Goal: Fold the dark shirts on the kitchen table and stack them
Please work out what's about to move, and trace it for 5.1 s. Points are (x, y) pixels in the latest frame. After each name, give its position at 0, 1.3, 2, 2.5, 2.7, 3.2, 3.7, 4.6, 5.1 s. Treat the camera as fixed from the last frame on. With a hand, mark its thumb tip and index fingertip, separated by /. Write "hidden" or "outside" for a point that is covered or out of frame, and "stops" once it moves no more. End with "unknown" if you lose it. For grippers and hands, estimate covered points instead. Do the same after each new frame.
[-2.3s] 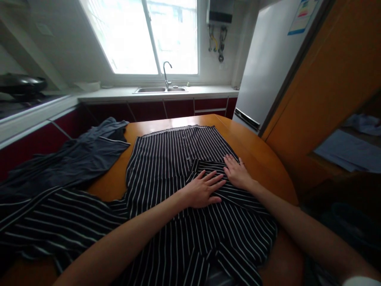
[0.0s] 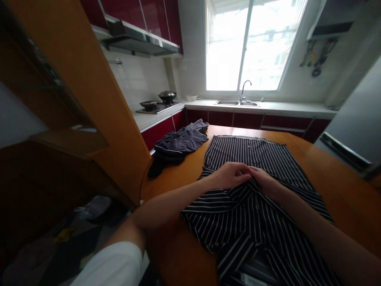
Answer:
left hand: (250, 177)/(252, 172) (210, 167)/(206, 169) (225, 196)/(229, 190) (198, 212)/(211, 208) (195, 209)/(204, 207) (189, 200)/(192, 203) (207, 205)/(215, 191) (197, 190)/(198, 193) (213, 182)/(212, 170)
right hand: (243, 167)/(238, 168) (255, 171)/(254, 163) (257, 171)/(257, 165) (327, 162)/(321, 161) (304, 173)/(299, 172) (253, 198)/(249, 182) (254, 199)/(249, 183) (255, 195)/(248, 181) (252, 199)/(248, 182)

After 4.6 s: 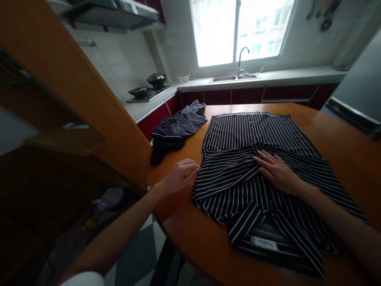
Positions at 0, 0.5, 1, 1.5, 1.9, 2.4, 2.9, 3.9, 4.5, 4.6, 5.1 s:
black shirt with white stripes: (259, 169) (256, 165) (253, 165) (251, 164) (252, 164) (253, 164) (253, 166) (254, 164) (253, 165) (253, 164) (253, 155)
left hand: (200, 170)/(203, 174) (216, 162)/(214, 151) (229, 146)/(226, 149) (226, 143)/(225, 144) (245, 169)/(249, 157) (231, 149)/(233, 144) (208, 135)/(210, 135) (232, 148)/(236, 142) (221, 126)/(220, 122) (221, 123)/(220, 120) (238, 170)/(248, 158)
right hand: (259, 169)/(252, 157) (256, 173)/(252, 158) (280, 161)/(276, 153) (272, 159)/(268, 155) (257, 169)/(254, 155) (257, 171)/(254, 158) unknown

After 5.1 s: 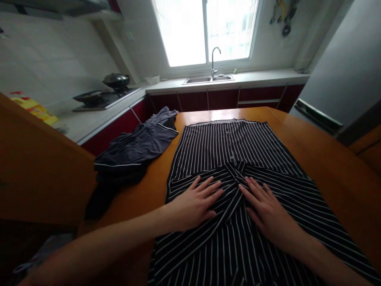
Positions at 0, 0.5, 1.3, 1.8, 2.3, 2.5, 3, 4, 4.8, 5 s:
black shirt with white stripes: (235, 187) (232, 188) (232, 187) (237, 186) (236, 189) (236, 188) (236, 190) (235, 194) (238, 197) (235, 196)
left hand: (217, 215)/(229, 194) (217, 223)/(227, 203) (215, 218)/(222, 192) (193, 185)/(192, 171) (176, 180)/(173, 185) (175, 179)/(174, 180) (200, 196)/(198, 177) (224, 257)/(237, 220) (222, 251)/(237, 221) (225, 247)/(242, 223)
right hand: (249, 206)/(238, 186) (238, 173)/(237, 162) (230, 165)/(229, 160) (231, 166)/(229, 161) (231, 165)/(229, 161) (231, 166)/(229, 161) (234, 165)/(232, 162) (218, 176)/(216, 164) (300, 220)/(295, 195) (319, 229)/(312, 202)

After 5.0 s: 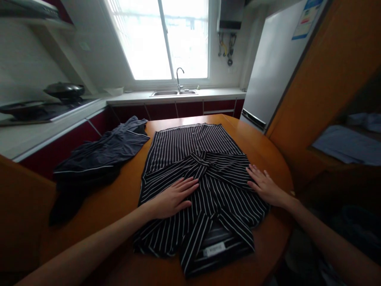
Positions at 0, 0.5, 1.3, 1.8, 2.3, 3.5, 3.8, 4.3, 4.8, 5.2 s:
left hand: (192, 204)/(202, 185) (263, 208)/(265, 189) outside/(212, 239) (185, 261)/(202, 247) (187, 215)/(184, 223) (220, 240)/(217, 205) (218, 238)/(215, 205) (196, 253)/(197, 218) (171, 279)/(175, 240) (154, 261)/(168, 240)
right hand: (249, 181)/(246, 169) (242, 153)/(243, 154) (257, 260)/(233, 226) (251, 234)/(237, 228) (237, 200)/(233, 196) (214, 227)/(207, 203) (220, 222)/(216, 198) unknown

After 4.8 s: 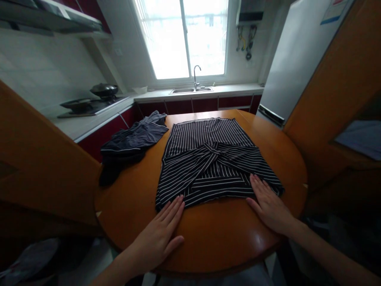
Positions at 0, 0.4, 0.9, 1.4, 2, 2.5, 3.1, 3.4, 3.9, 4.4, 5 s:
left hand: (183, 234)/(187, 205) (170, 218)/(182, 203) (159, 212)/(179, 206) (166, 213)/(174, 214) (165, 209)/(188, 202) (186, 215)/(198, 193) (218, 223)/(223, 193) (219, 223)/(227, 197) (201, 185)/(199, 174) (197, 227)/(213, 208) (202, 209)/(217, 198)
right hand: (248, 198)/(251, 177) (260, 199)/(256, 179) (268, 196)/(260, 180) (277, 196)/(265, 190) (276, 191)/(258, 188) (260, 194)/(250, 180) (230, 217)/(221, 190) (231, 215)/(222, 193) (237, 179)/(237, 173) (259, 219)/(247, 219) (245, 204)/(232, 197)

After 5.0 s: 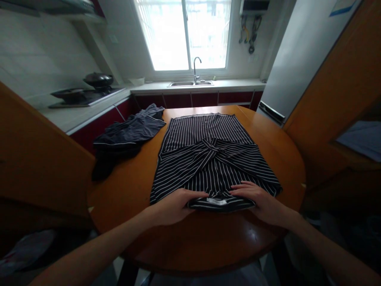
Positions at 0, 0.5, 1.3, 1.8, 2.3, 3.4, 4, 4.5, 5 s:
black shirt with white stripes: (212, 156) (210, 150) (209, 148) (210, 150) (210, 150) (210, 151) (212, 150) (209, 150) (208, 150)
left hand: (198, 207)/(213, 197) (201, 174)/(199, 176) (210, 189)/(217, 171) (202, 204)/(207, 180) (170, 209)/(172, 185) (210, 211)/(216, 188) (166, 201)/(175, 184) (153, 195)/(173, 187) (157, 193)/(172, 185)
right hand: (242, 203)/(228, 196) (228, 176)/(225, 175) (223, 178)/(216, 165) (239, 194)/(236, 173) (265, 189)/(263, 170) (227, 203)/(222, 180) (264, 187)/(254, 174) (277, 182)/(258, 177) (268, 182)/(256, 177)

